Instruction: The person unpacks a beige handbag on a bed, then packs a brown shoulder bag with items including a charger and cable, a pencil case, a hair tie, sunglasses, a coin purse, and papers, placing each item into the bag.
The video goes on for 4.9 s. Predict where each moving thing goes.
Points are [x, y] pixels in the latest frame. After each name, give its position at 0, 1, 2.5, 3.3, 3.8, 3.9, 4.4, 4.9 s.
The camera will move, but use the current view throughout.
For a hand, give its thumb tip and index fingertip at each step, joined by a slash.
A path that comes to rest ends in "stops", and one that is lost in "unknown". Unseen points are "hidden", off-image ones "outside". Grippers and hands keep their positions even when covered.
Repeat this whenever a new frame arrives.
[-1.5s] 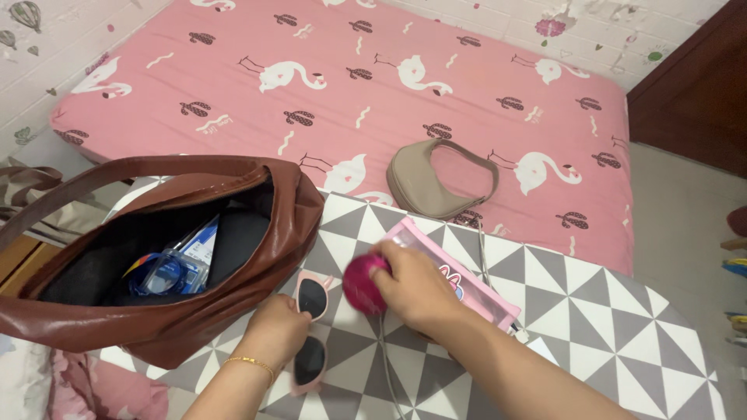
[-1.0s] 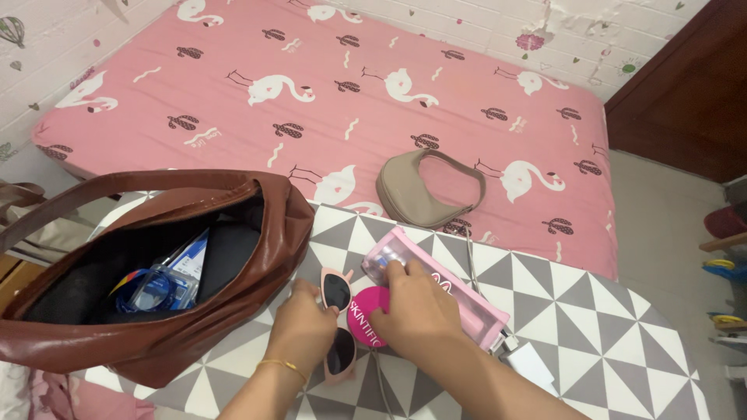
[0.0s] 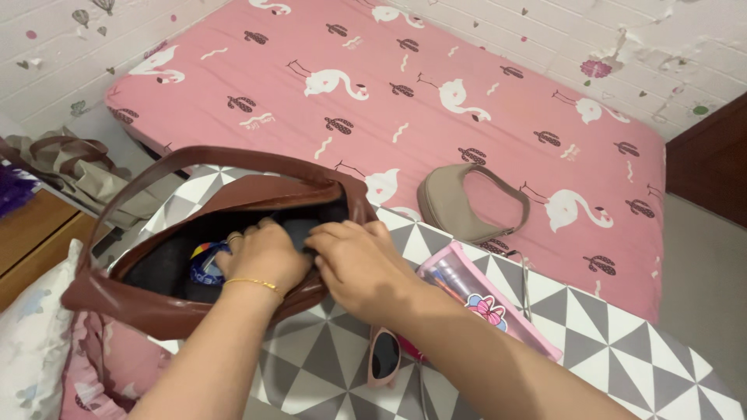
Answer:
black zippered coin purse: [298, 234] [316, 218] [372, 196] [355, 197] [373, 190] [374, 188] [354, 189] [355, 192]
left hand: [313, 258]/[268, 228] [306, 201]/[295, 185] [345, 225]/[330, 212] [327, 168]/[326, 148] [338, 164]/[347, 167] [334, 169]/[344, 172] [295, 146]/[322, 165] [302, 144]/[324, 162]
right hand: [324, 260]/[308, 244] [326, 229]/[326, 191] [415, 174]/[393, 161] [381, 218]/[389, 181] [389, 205]/[391, 178] [386, 203]/[390, 181] [392, 188]/[377, 180] [387, 197]/[376, 190]

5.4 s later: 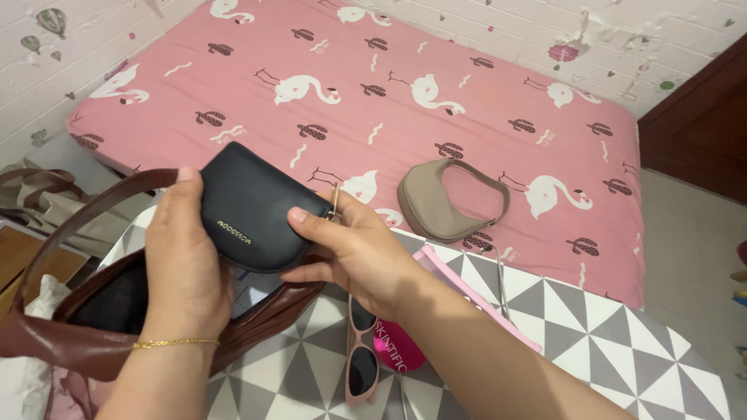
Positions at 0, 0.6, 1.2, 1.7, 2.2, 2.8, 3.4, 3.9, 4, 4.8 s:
black zippered coin purse: [259, 210] [251, 215] [321, 200] [322, 202] [327, 199] [311, 191] [357, 191] [396, 185] [392, 187] [327, 183]
left hand: [183, 173]/[216, 174] [173, 180]/[203, 181] [301, 217]/[300, 188] [294, 207]/[299, 185] [309, 200]/[309, 174] [298, 200]/[288, 163] [355, 195]/[341, 163] [395, 188]/[379, 157] [390, 187]/[374, 156] [325, 195]/[294, 180]
right hand: [302, 210]/[293, 201] [292, 218]/[284, 207] [314, 237]/[301, 221] [308, 241]/[293, 226] [345, 220]/[330, 216] [334, 212]/[327, 202] [380, 195]/[370, 188] [419, 188]/[406, 182] [413, 189]/[406, 180] [348, 163]/[355, 148]

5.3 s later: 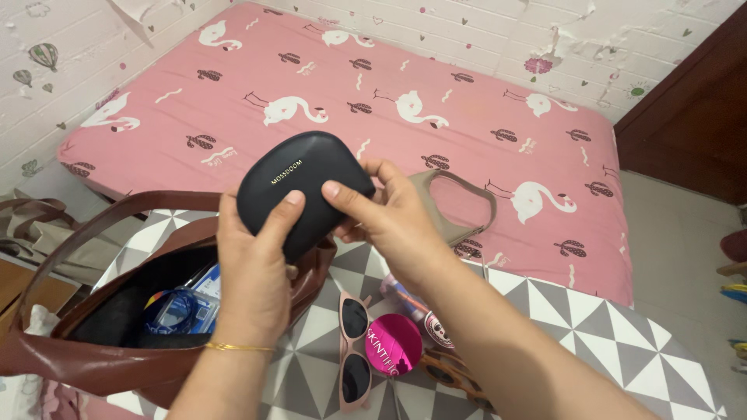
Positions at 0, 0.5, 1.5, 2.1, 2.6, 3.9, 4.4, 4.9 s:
black zippered coin purse: [303, 191] [298, 193] [287, 159] [278, 158] [296, 155] [331, 160] [344, 149] [339, 151]
left hand: [295, 195]/[273, 185] [288, 195]/[269, 174] [296, 199]/[271, 190] [290, 198]/[263, 187] [278, 181]/[269, 167] [295, 171]/[281, 154] [310, 158]/[296, 145] [305, 159]/[292, 148]
right hand: [331, 185]/[341, 174] [328, 195]/[337, 180] [318, 162]/[323, 132] [306, 180]/[311, 149] [313, 182]/[341, 125] [348, 195]/[349, 162] [359, 183]/[364, 156] [354, 184]/[359, 156]

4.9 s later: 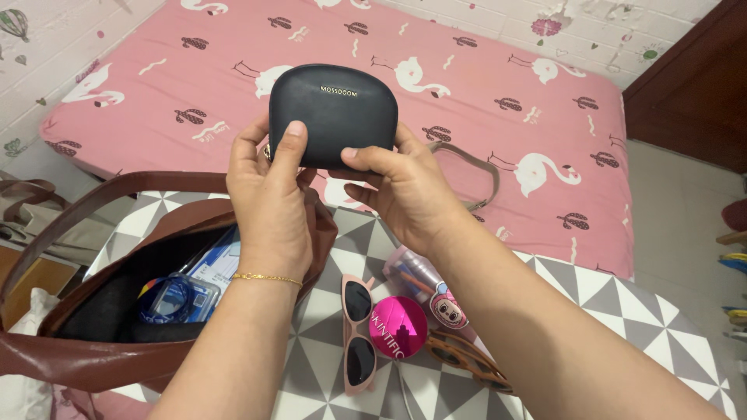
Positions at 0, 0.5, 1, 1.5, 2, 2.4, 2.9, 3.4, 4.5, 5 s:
black zippered coin purse: [333, 117] [327, 119] [325, 121] [338, 118] [354, 128] [358, 164] [315, 200] [289, 231] [315, 232] [310, 216]
left hand: [295, 127]/[280, 115] [291, 130]/[275, 118] [288, 132]/[273, 120] [294, 151]/[289, 119] [293, 175]/[295, 168] [282, 153]/[284, 150] [273, 131]/[282, 133] [297, 150]/[331, 160] [323, 189]/[347, 219] [303, 173]/[348, 198]
right hand: [350, 154]/[354, 122] [345, 155]/[349, 124] [343, 156]/[347, 126] [356, 144]/[356, 126] [386, 146]/[365, 141] [400, 168]/[357, 151] [368, 205]/[329, 166] [346, 231]/[307, 191] [361, 164]/[360, 175] [365, 153]/[350, 172]

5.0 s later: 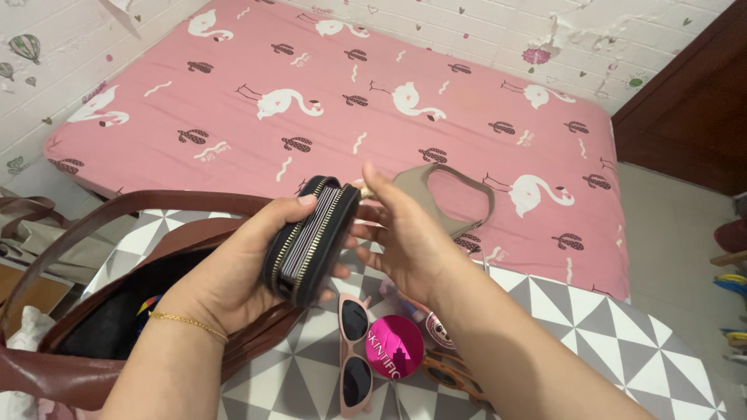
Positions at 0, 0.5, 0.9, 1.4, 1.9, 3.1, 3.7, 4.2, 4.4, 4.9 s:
round magenta compact: [394, 346] [394, 346] [394, 346] [394, 346] hidden [389, 350] [536, 320] [542, 319] [551, 338] [551, 338]
black zippered coin purse: [312, 240] [319, 241] [313, 244] [343, 255] [306, 206] [341, 261] [369, 269] [365, 267] [359, 265] [373, 278]
left hand: [306, 200]/[349, 223] [298, 199]/[333, 221] [300, 202]/[341, 222] [351, 214]/[357, 229] [284, 137]/[316, 184] [335, 192]/[368, 243] [364, 200]/[390, 255] [360, 204]/[384, 252] [357, 218]/[382, 253] [335, 237]/[382, 267]
right hand: [365, 180]/[350, 198] [330, 211]/[331, 186] [351, 186]/[332, 197] [365, 184]/[369, 172] [288, 295]/[292, 275] [381, 380]/[383, 315] [505, 322]/[551, 306] [502, 315]/[563, 296] [456, 270]/[490, 239] [384, 247]/[375, 243]

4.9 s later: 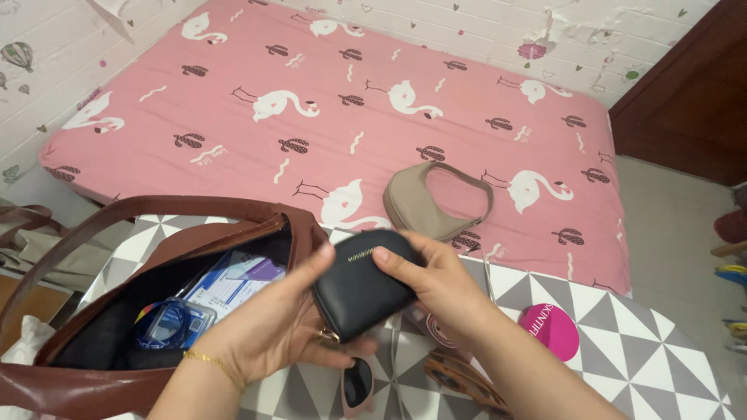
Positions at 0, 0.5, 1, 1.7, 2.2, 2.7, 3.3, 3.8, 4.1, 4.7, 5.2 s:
black zippered coin purse: [365, 283] [402, 324] [405, 334] [391, 363] stops
blue and purple booklet: [237, 278] [237, 278] [237, 278] [237, 278] [237, 278] [251, 278] [203, 266] [230, 264] [246, 240] [266, 214] [275, 206]
brown leather shoulder bag: [161, 315] [161, 315] [161, 315] [157, 336] [150, 338] [151, 334] [124, 352] stops
left hand: [326, 243]/[375, 272] [357, 314]/[352, 339] [361, 305]/[357, 326] [189, 289]/[184, 267] [198, 300]/[176, 264] [265, 282]/[226, 273] [164, 285]/[179, 273] [240, 315]/[180, 232] [248, 291]/[196, 208] [273, 256]/[226, 182] [261, 217]/[241, 177]
right hand: [377, 252]/[368, 248] [396, 293]/[387, 283] [393, 322]/[406, 264] [252, 344]/[239, 319] [277, 321]/[254, 250] [280, 339]/[266, 264] [240, 275]/[246, 262] [277, 244]/[270, 252] [308, 210]/[284, 223] [333, 186]/[302, 196] [325, 195]/[302, 201]

